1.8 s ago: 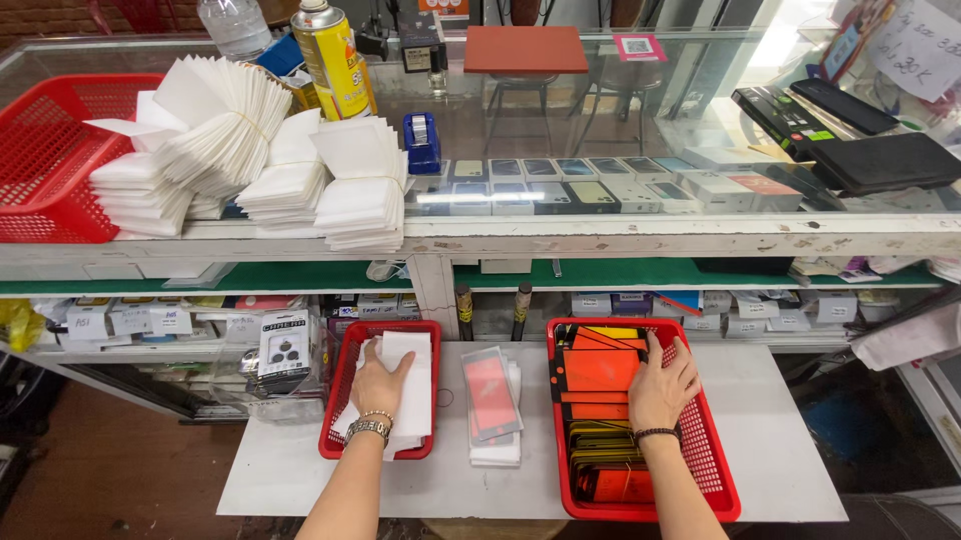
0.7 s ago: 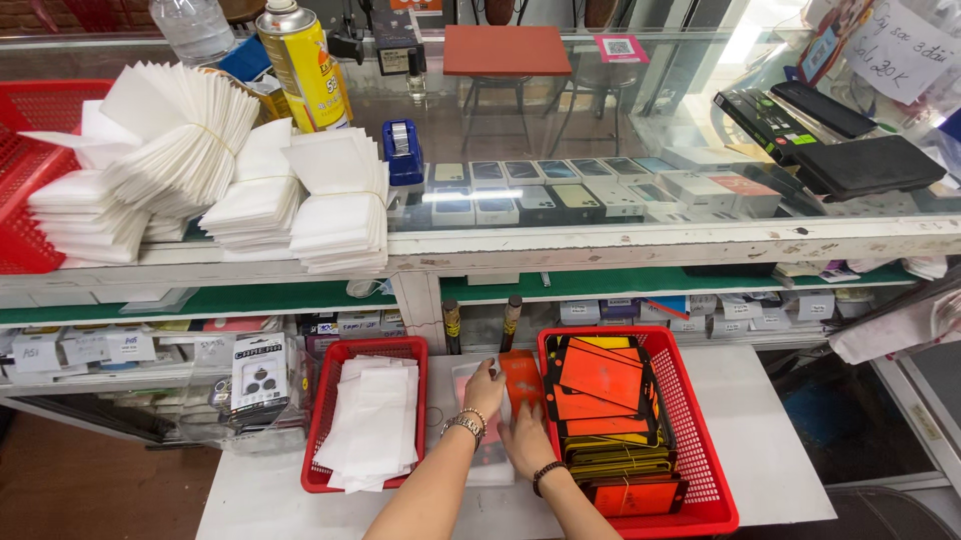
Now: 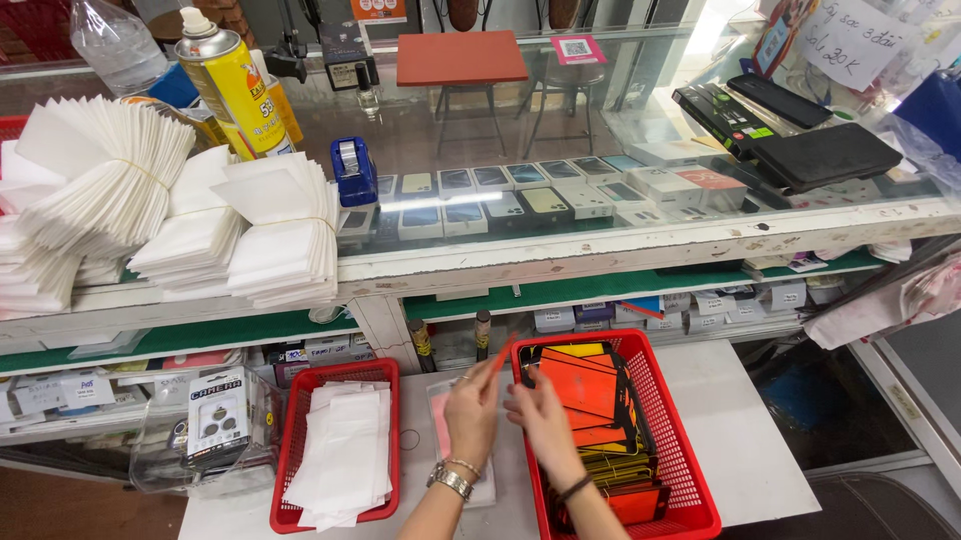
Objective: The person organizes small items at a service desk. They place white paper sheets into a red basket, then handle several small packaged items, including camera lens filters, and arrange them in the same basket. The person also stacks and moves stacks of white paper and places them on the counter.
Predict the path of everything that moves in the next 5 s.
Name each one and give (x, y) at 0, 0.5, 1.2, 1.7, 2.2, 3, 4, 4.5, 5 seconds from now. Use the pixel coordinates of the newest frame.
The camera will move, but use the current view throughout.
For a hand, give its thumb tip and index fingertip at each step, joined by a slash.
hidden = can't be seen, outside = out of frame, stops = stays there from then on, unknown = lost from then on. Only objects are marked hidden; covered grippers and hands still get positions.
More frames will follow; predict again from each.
orange screen protector: (500, 360) (565, 390) (579, 398) (579, 398) (579, 398) hidden hidden hidden hidden
orange screen protector: (441, 420) (441, 420) (454, 428) (453, 419) (490, 430) (580, 402) (580, 402) hidden hidden
orange screen protector: hidden hidden hidden hidden hidden (455, 442) (483, 404) (561, 395) (576, 405)
translucent white sleeve: (443, 424) (443, 424) (455, 432) (453, 421) (483, 448) (336, 448) (329, 461) hidden hidden
translucent white sleeve: hidden hidden hidden hidden hidden (457, 446) (477, 423) (343, 445) (324, 458)
left hand: (498, 378)/(498, 361) (582, 455)/(586, 396) (441, 430)/(424, 415) (437, 390)/(435, 387) (499, 425)/(494, 434) (343, 418)/(285, 403) (489, 409)/(491, 412) (351, 417)/(321, 392) (571, 473)/(570, 367)
right hand: (518, 387)/(530, 366) (600, 398)/(622, 370) (447, 462)/(487, 412) (475, 431)/(477, 424) (503, 388)/(507, 370) (447, 444)/(476, 403) (508, 389)/(523, 356) (607, 367)/(609, 351) (600, 379)/(623, 372)

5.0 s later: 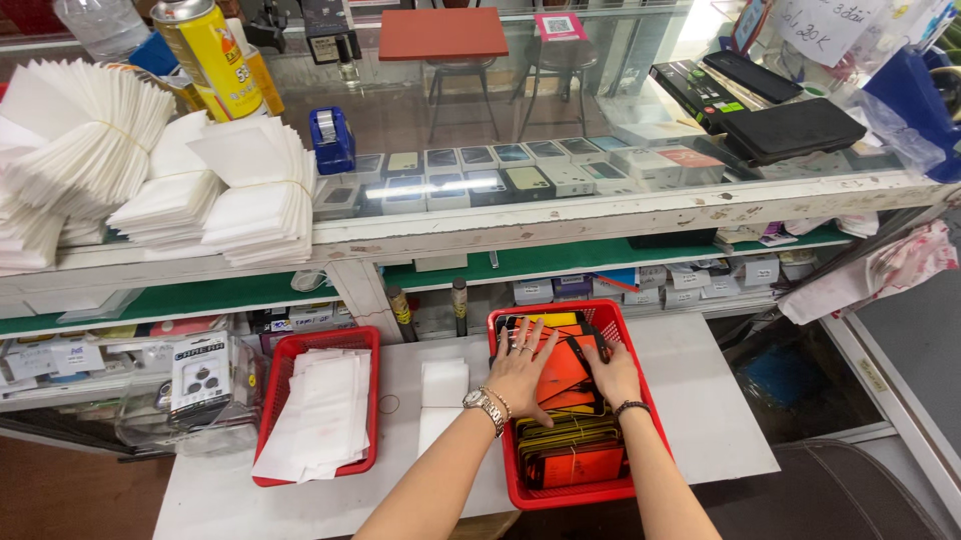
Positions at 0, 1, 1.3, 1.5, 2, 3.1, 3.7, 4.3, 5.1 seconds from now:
stack of orange screen protectors: (559, 375) (568, 362) (561, 324) (562, 319) (544, 345) (407, 359) (320, 386) (394, 360) (545, 422)
rubber band: (389, 403) (389, 403) (389, 403) (389, 403) (389, 403) hidden (400, 383) (451, 349) (543, 417)
left hand: (551, 429)/(553, 330) (548, 402)/(538, 334) (550, 366)/(523, 316) (571, 350)/(519, 304) (569, 357)/(521, 323) (423, 338)/(432, 337) (333, 367)/(365, 371) (401, 340)/(440, 343) (555, 410)/(558, 422)
right hand: (583, 343)/(607, 338) (572, 361)/(584, 341) (548, 317)/(548, 297) (544, 315)/(537, 289) (582, 371)/(590, 338) (417, 405)/(431, 374) (393, 386)/(397, 378) (459, 349)/(459, 344) (576, 382)/(567, 357)

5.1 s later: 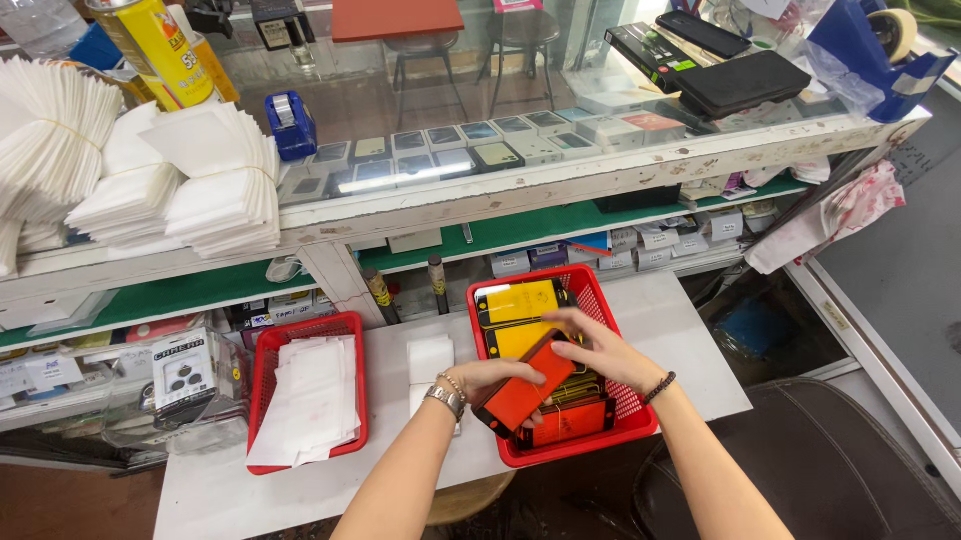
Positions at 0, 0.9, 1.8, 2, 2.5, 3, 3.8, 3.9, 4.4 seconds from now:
stack of orange screen protectors: (527, 384) (543, 398) stops
stack of white sleeves: (431, 372) (436, 389) (402, 365) (394, 371) (350, 377) (381, 380) (376, 395) stops
white paper sleeve: hidden hidden hidden hidden hidden (412, 353) (411, 350) (411, 345) (444, 353)
rubber band: (529, 384) (558, 400) stops
rubber band: (426, 384) hidden (416, 357) (409, 362) (442, 345) hidden hidden hidden hidden
left hand: (539, 376)/(544, 388) (437, 338)/(430, 334) (424, 380)/(432, 361) (419, 389)/(438, 375) (375, 372)/(410, 372) (434, 379)/(382, 353) (409, 334)/(408, 336) (407, 321)/(416, 320) (450, 341)/(456, 345)
right hand: (557, 346)/(547, 324) (507, 337)/(511, 317) (416, 360)/(423, 354) (415, 367)/(424, 367) (437, 338)/(438, 341) (416, 365)/(418, 362) (432, 360)/(432, 354) (434, 365)/(429, 358) (471, 309)/(472, 295)

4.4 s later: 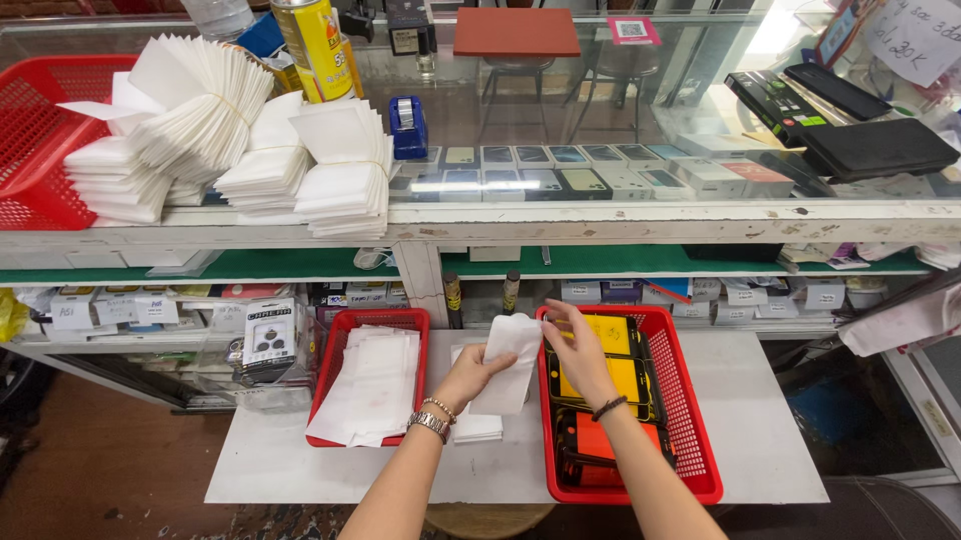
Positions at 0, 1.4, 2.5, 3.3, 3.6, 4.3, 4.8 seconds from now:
white paper sleeve: (506, 368) (382, 382) (370, 387) stops
white paper sleeve: hidden (477, 392) (474, 384) (472, 351) (505, 335) (527, 384) (500, 393)
white printed card: (518, 330) (604, 349) (618, 348) stops
white printed card: hidden hidden hidden hidden hidden (541, 335) (609, 343)
left hand: (514, 358)/(517, 361) (389, 358)/(369, 335) (468, 386)/(433, 360) (466, 323)/(468, 310) (485, 322)/(489, 313) (537, 364)/(540, 367) (510, 370)/(505, 368)
right hand: (542, 330)/(544, 315) (660, 364)/(640, 359) (473, 411)/(504, 385) (487, 396)/(493, 368) (513, 386)/(513, 356) (563, 331)/(565, 303) (641, 346)/(647, 329)

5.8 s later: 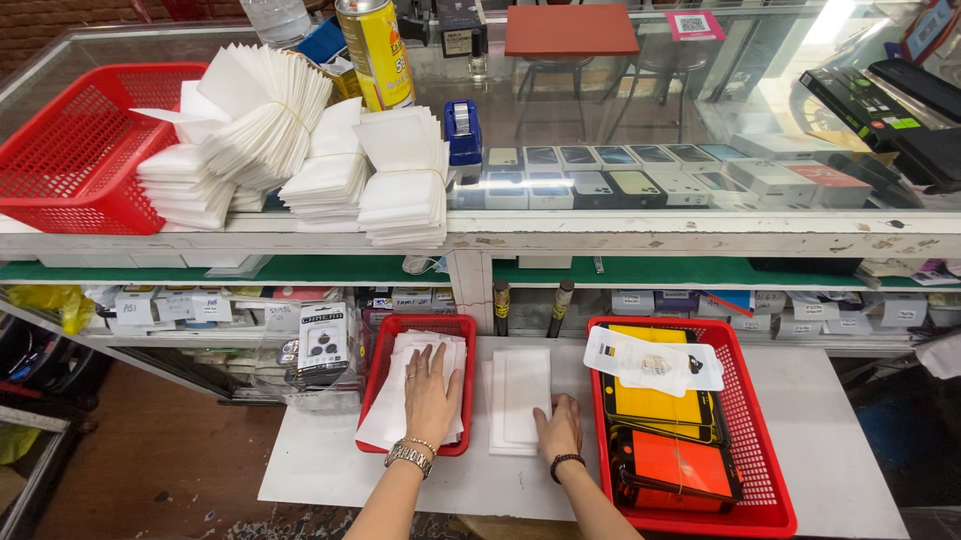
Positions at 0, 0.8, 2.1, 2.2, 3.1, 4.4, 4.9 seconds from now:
white paper sleeve: (526, 395) (551, 402) (412, 392) (412, 393) (412, 393) hidden hidden
white paper sleeve: hidden hidden (519, 389) (527, 384) (561, 409) (422, 386) (415, 391)
white printed card: hidden (560, 359) (660, 363) (660, 363) (660, 363) hidden hidden
white printed card: hidden hidden hidden hidden (590, 351) (667, 354) (667, 354)
left hand: (459, 371)/(442, 344) (566, 378)/(566, 383) (475, 377)/(462, 346) (485, 373)/(473, 350) (585, 397)/(581, 401) (436, 380)/(406, 326) (474, 380)/(455, 344)
right hand: (531, 402)/(552, 394) (573, 345)/(574, 335) (522, 401)/(543, 395) (530, 392)/(542, 388) (609, 332)/(606, 332) (601, 362)/(604, 351) (522, 396)/(542, 389)

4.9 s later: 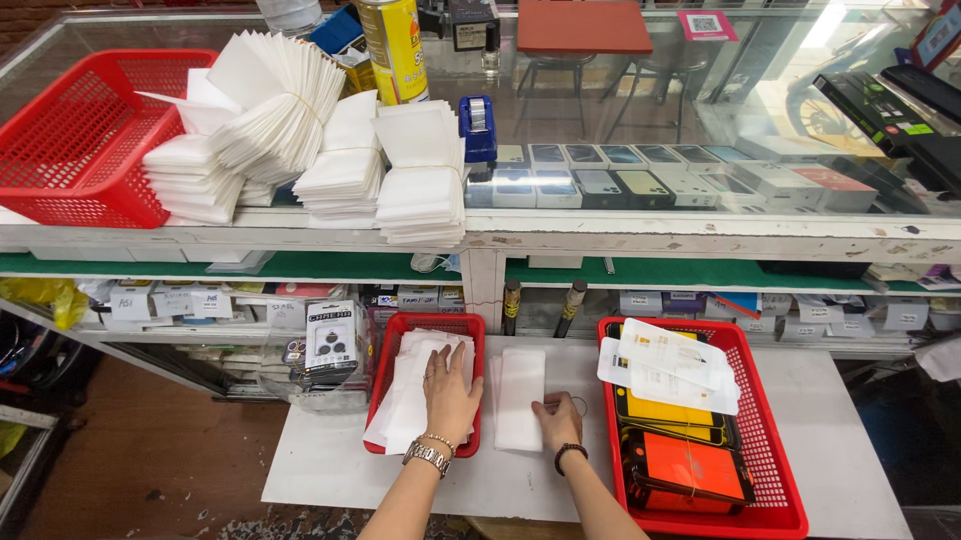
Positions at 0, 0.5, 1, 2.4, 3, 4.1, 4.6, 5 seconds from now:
white paper sleeve: (521, 396) (540, 382) (557, 382) (426, 385) (423, 391) (423, 391) hidden hidden
white paper sleeve: hidden hidden hidden (520, 387) (530, 364) (574, 404) (433, 383) (417, 391)
white printed card: hidden hidden (561, 335) (676, 383) (676, 383) (676, 383) hidden hidden
white printed card: hidden hidden hidden hidden hidden (676, 337) (674, 369) (674, 369)
left hand: (480, 381)/(461, 343) (517, 366)/(488, 333) (568, 362)/(570, 368) (468, 403)/(451, 364) (536, 330)/(537, 327) (589, 382)/(581, 380) (437, 366)/(404, 338) (486, 384)/(473, 348)
right hand: (527, 396)/(547, 389) (560, 378)/(563, 377) (593, 346)/(598, 327) (510, 413)/(548, 382) (550, 386)/(542, 373) (735, 330)/(726, 318) (586, 356)/(594, 336) (526, 363)/(543, 340)

